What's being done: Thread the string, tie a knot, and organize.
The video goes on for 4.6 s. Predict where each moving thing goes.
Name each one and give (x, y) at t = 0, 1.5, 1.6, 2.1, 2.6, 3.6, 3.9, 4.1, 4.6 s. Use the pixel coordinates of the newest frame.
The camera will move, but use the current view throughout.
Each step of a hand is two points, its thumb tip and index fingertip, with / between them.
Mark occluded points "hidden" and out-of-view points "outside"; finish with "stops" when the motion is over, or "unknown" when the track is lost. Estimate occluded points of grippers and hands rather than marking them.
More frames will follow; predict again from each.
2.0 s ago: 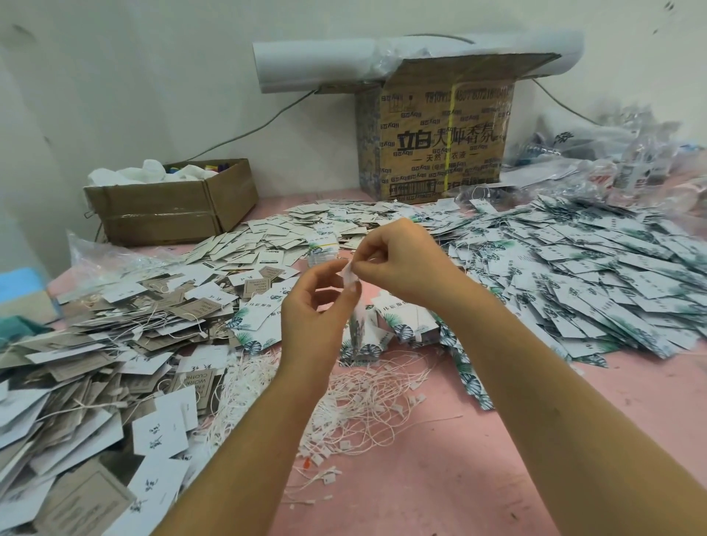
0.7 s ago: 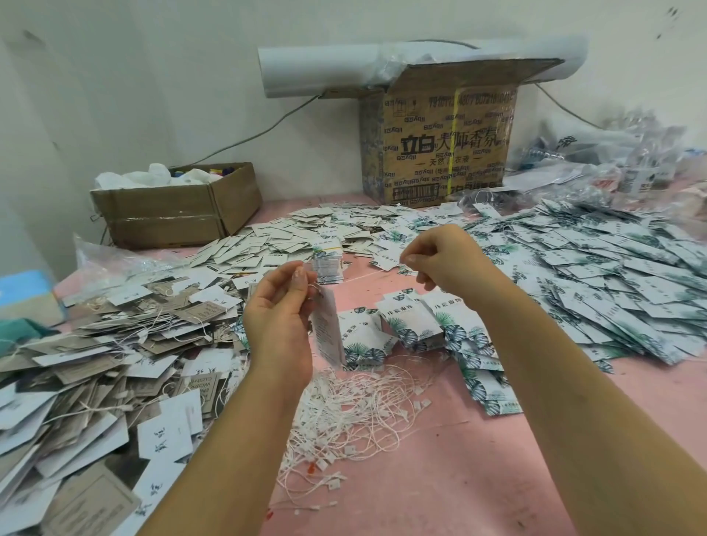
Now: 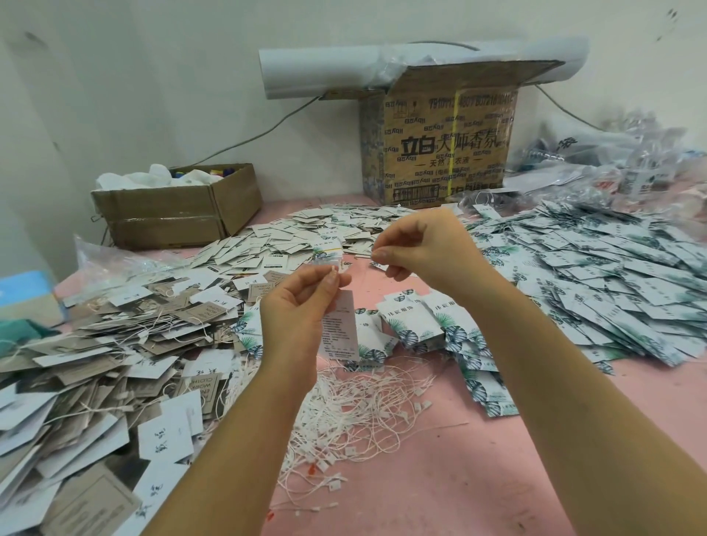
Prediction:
leaf-print hang tag set: (339, 326) (345, 337) (347, 338) (338, 336) (336, 338) (355, 310) (349, 312) (345, 328) (345, 320)
white tag string: (353, 259) (351, 275) (355, 281) (347, 282) (344, 277) (346, 280) (354, 279) (373, 261) (356, 270)
left hand: (338, 275)/(339, 266) (351, 281)/(355, 280) (353, 285)/(358, 285) (351, 290)/(349, 285) (352, 294)/(339, 285) (335, 286)/(326, 259) (335, 278)/(313, 242) (341, 286)/(318, 247) (334, 280)/(316, 261)
right hand: (371, 256)/(373, 255) (353, 275)/(350, 270) (355, 277)/(355, 276) (347, 283)/(344, 283) (351, 277)/(350, 286) (352, 283)/(350, 282) (364, 266)/(359, 269) (378, 236)/(375, 242) (368, 294)/(345, 301)

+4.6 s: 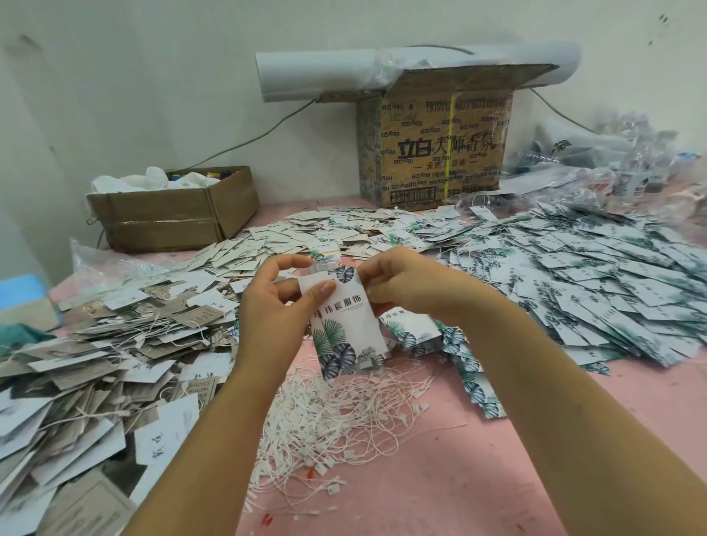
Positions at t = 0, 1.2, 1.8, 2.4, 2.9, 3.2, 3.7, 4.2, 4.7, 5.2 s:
leaf-print hang tag set: (344, 323) (456, 321) (457, 342) (457, 342) (457, 342) (457, 342) hidden hidden hidden hidden
white tag string: hidden hidden (380, 369) (350, 323) (392, 301) (388, 298) (350, 317) hidden hidden hidden
leaf-print paper tag: (411, 327) (411, 327) (411, 327) (411, 327) (411, 327) (411, 327) (411, 327) (411, 327) (396, 312) (396, 312)
left hand: (332, 282)/(313, 263) (384, 372)/(378, 372) (371, 377)/(375, 379) (357, 311)/(347, 311) (353, 318)/(367, 322) (339, 310)/(347, 304) (345, 308)/(352, 303) (327, 324)/(323, 312) (337, 328)/(348, 345) (341, 332)/(342, 329)
right hand: (365, 296)/(343, 304) (462, 293)/(463, 295) (423, 282)/(430, 290) (348, 324)/(353, 326) (443, 278)/(441, 285) (445, 287)/(441, 285) (347, 318)/(334, 310) (402, 355)/(404, 308) (395, 346)/(404, 317) (393, 345)/(403, 319)

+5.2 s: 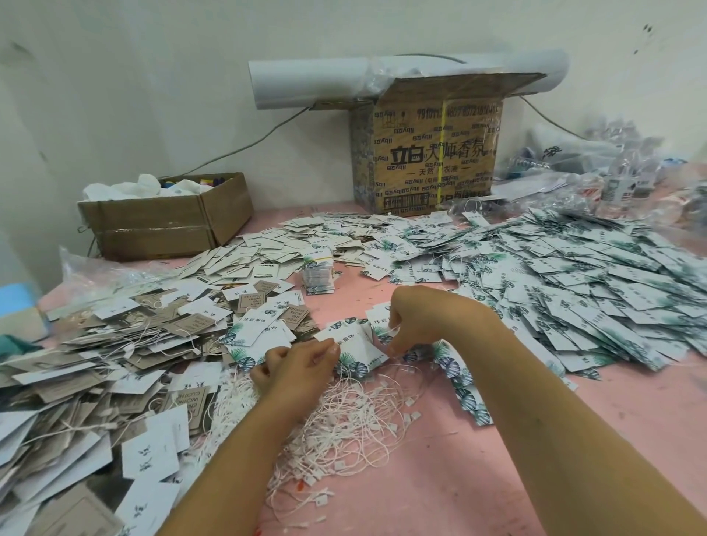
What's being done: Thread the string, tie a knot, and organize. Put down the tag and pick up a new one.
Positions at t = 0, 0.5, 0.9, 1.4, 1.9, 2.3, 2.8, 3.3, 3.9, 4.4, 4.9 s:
white tag string: hidden (382, 282) (363, 283) (368, 287) (371, 285) (371, 285) (374, 276) (366, 277) (367, 276) (368, 275) (362, 283)
leaf-print paper tag: (353, 346) (309, 330) (316, 334) (351, 355) (365, 355) (365, 355) (371, 354) (352, 312) (313, 300) (312, 307) (324, 322)
leaf-print paper tag: (381, 322) (379, 292) (355, 287) (359, 296) (363, 294) (363, 295) (369, 286) (361, 283) (338, 299) (338, 292) (347, 307)
left hand: (333, 340)/(334, 337) (302, 324)/(288, 312) (302, 337)/(296, 318) (323, 354)/(325, 334) (379, 369)/(355, 342) (383, 378)/(352, 363) (365, 340)/(355, 349) (351, 329)/(337, 295) (309, 319)/(314, 298) (303, 341)/(299, 287) (301, 281)/(298, 255)
right hand: (385, 352)/(395, 325) (392, 275)/(388, 281) (367, 271)/(363, 276) (368, 279)/(362, 285) (369, 277)/(363, 281) (370, 277)/(364, 279) (374, 269)/(370, 273) (357, 269)/(355, 273) (317, 284)/(331, 282) (334, 292)/(363, 292) (336, 309)/(359, 315)

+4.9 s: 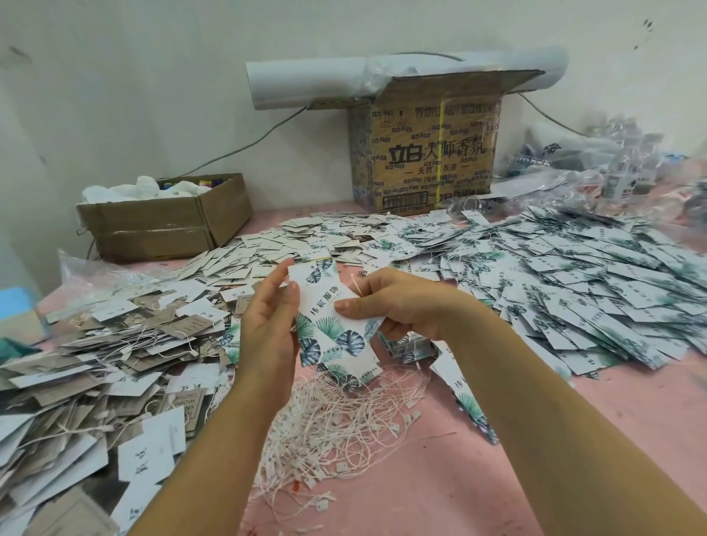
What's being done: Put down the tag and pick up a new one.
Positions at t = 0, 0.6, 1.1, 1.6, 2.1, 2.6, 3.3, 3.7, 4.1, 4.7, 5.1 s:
white tag string: (357, 284) (345, 278) (335, 273) (327, 269) (327, 272) (331, 276) (316, 284) (310, 286) (322, 277) (334, 273) (329, 273)
leaf-print paper tag: (310, 326) (316, 309) (331, 325) (332, 323) (334, 327) (323, 302) (325, 338) (324, 338) (299, 331) (310, 346) (322, 346)
leaf-print paper tag: (337, 309) (323, 300) (336, 317) (340, 314) (342, 320) (327, 299) (329, 338) (327, 338) (302, 331) (312, 346) (325, 346)
left hand: (296, 283)/(293, 256) (300, 286)/(282, 268) (323, 305)/(306, 275) (328, 300)/(310, 271) (332, 297)/(316, 266) (336, 300)/(333, 274) (317, 294)/(317, 282) (310, 286)/(322, 294) (258, 284)/(267, 287) (310, 290)/(307, 274) (309, 280)/(317, 281)
right hand: (331, 310)/(354, 316) (321, 270)/(350, 302) (336, 272)/(335, 269) (327, 270)/(331, 272) (327, 271)/(327, 278) (330, 280)/(332, 287) (317, 283)/(323, 293) (311, 287)/(321, 295) (362, 257)/(372, 284) (358, 258)/(362, 261) (340, 273)/(331, 253)

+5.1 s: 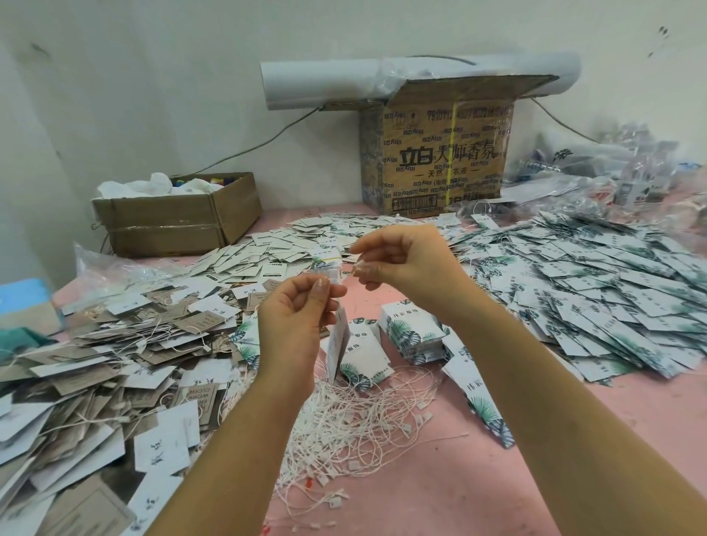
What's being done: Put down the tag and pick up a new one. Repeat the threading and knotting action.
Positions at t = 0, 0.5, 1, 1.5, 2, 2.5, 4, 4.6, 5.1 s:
leaf-print paper tag: (336, 345) (336, 346) (334, 348) (338, 341) (345, 329) (313, 322) hidden hidden hidden
leaf-print paper tag: (339, 345) (339, 346) (336, 348) (340, 341) (348, 329) (319, 317) (463, 317) hidden hidden
white tag string: hidden hidden hidden hidden hidden hidden hidden (377, 337) (391, 364)
left hand: (325, 279)/(332, 281) (336, 277)/(345, 278) (339, 276)/(343, 273) (344, 277)/(334, 283) (352, 301)/(334, 280) (310, 283)/(280, 273) (401, 392)/(398, 384) (374, 326)/(376, 334) (394, 356)/(392, 360)
right hand: (356, 273)/(348, 253) (343, 277)/(342, 275) (345, 273)/(338, 271) (337, 276)/(336, 278) (360, 236)/(357, 236) (346, 317)/(335, 316) (474, 299)/(474, 306) (373, 326)/(370, 325) (390, 360)/(384, 358)

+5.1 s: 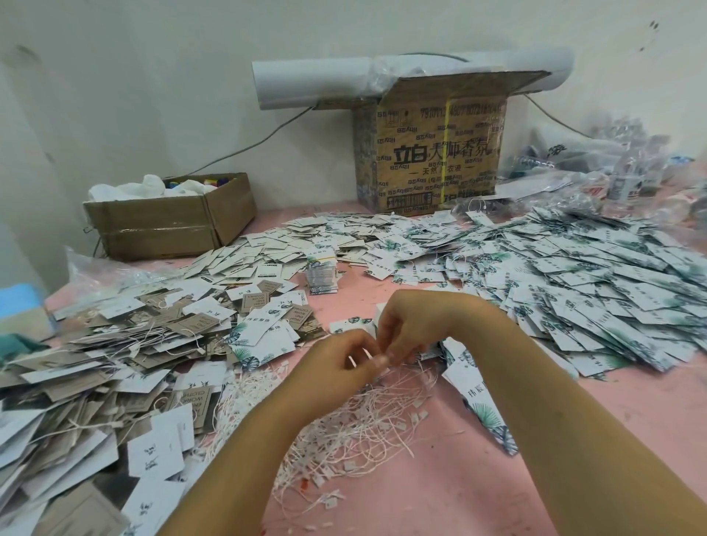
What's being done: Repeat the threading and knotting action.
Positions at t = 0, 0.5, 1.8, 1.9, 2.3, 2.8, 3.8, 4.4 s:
white tag string: (387, 362) (396, 372) (393, 271) (396, 259) hidden hidden hidden hidden
leaf-print paper tag: (358, 351) (358, 351) (358, 351) (358, 351) (358, 351) (352, 356) (360, 344) (340, 320)
leaf-print paper tag: (403, 324) (403, 324) (403, 324) (403, 324) (403, 324) (397, 325) (401, 324) (355, 312)
left hand: (389, 355)/(387, 359) (392, 422)/(402, 413) (353, 320)/(358, 328) (345, 321)/(350, 330) (328, 340)/(318, 328) (340, 348)/(334, 344) (369, 349)/(359, 351) (328, 310)/(323, 288)
right hand: (385, 359)/(379, 356) (384, 351)/(385, 356) (410, 216)/(403, 228) (412, 223)/(406, 236) (397, 342)/(404, 297) (408, 348)/(413, 323) (393, 304)/(417, 312) (350, 291)/(351, 300)

